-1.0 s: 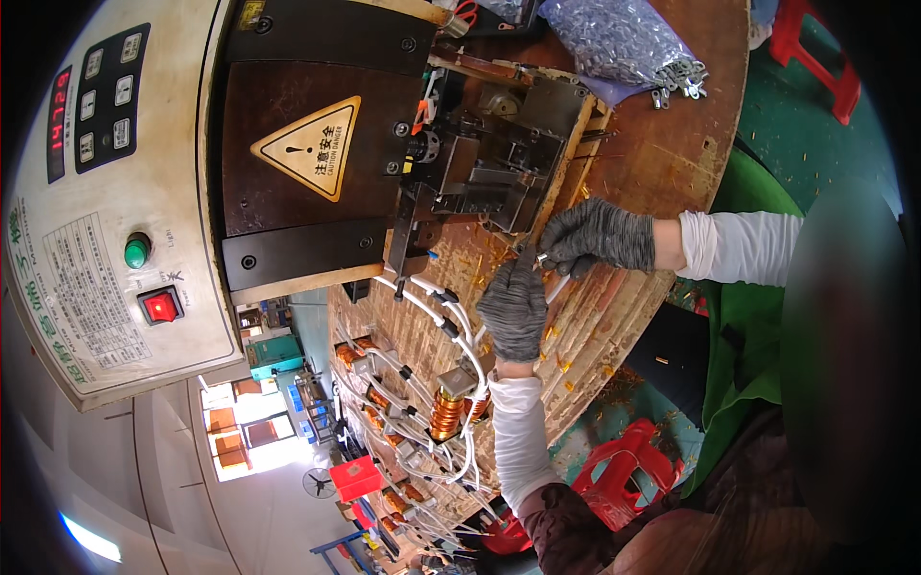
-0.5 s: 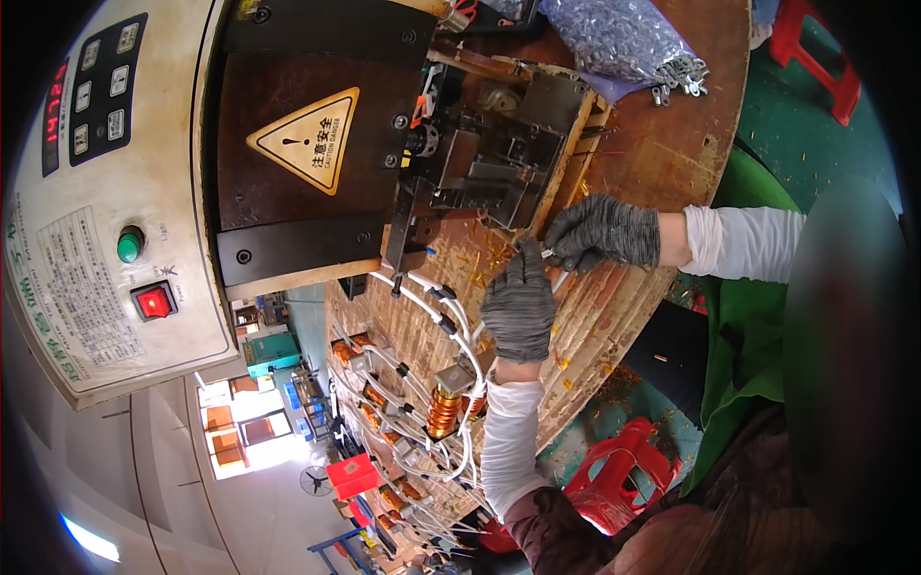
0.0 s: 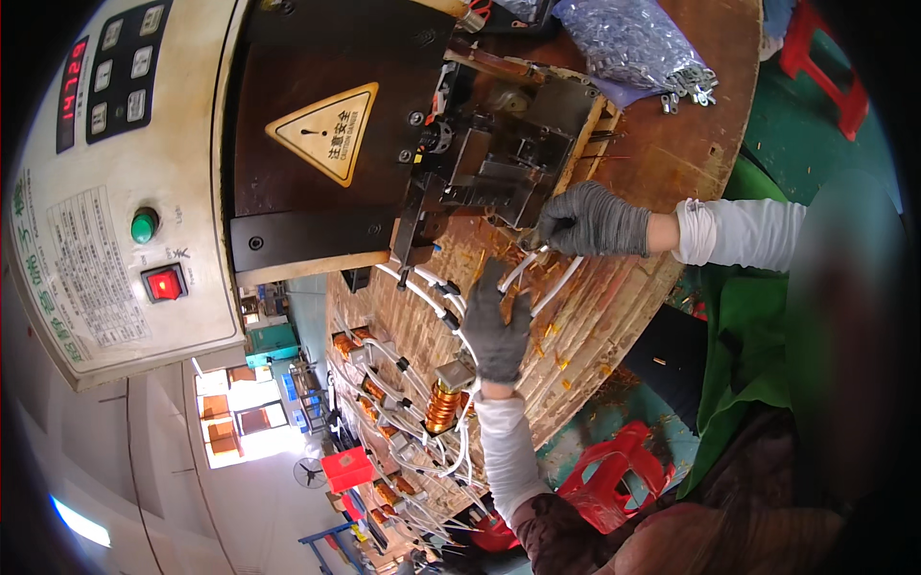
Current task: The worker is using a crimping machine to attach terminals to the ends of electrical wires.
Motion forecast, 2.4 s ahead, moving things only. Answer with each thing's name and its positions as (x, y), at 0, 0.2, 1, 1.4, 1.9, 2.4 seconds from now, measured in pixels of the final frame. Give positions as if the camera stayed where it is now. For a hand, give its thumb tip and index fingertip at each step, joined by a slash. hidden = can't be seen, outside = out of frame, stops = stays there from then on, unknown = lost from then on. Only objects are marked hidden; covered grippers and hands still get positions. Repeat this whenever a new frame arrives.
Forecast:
copper coil with white sleeved wire leads: (448, 395) (459, 375) (456, 376) (463, 366) (456, 385) (460, 377)
left hand: (523, 287)/(497, 262) (431, 347)/(394, 333) (475, 383)/(453, 366) (472, 380)/(447, 361) (516, 271)/(498, 253) (507, 269)/(506, 256)
right hand: (562, 239)/(556, 235) (576, 231)/(568, 228) (561, 223)/(553, 218) (561, 203)/(554, 197) stops

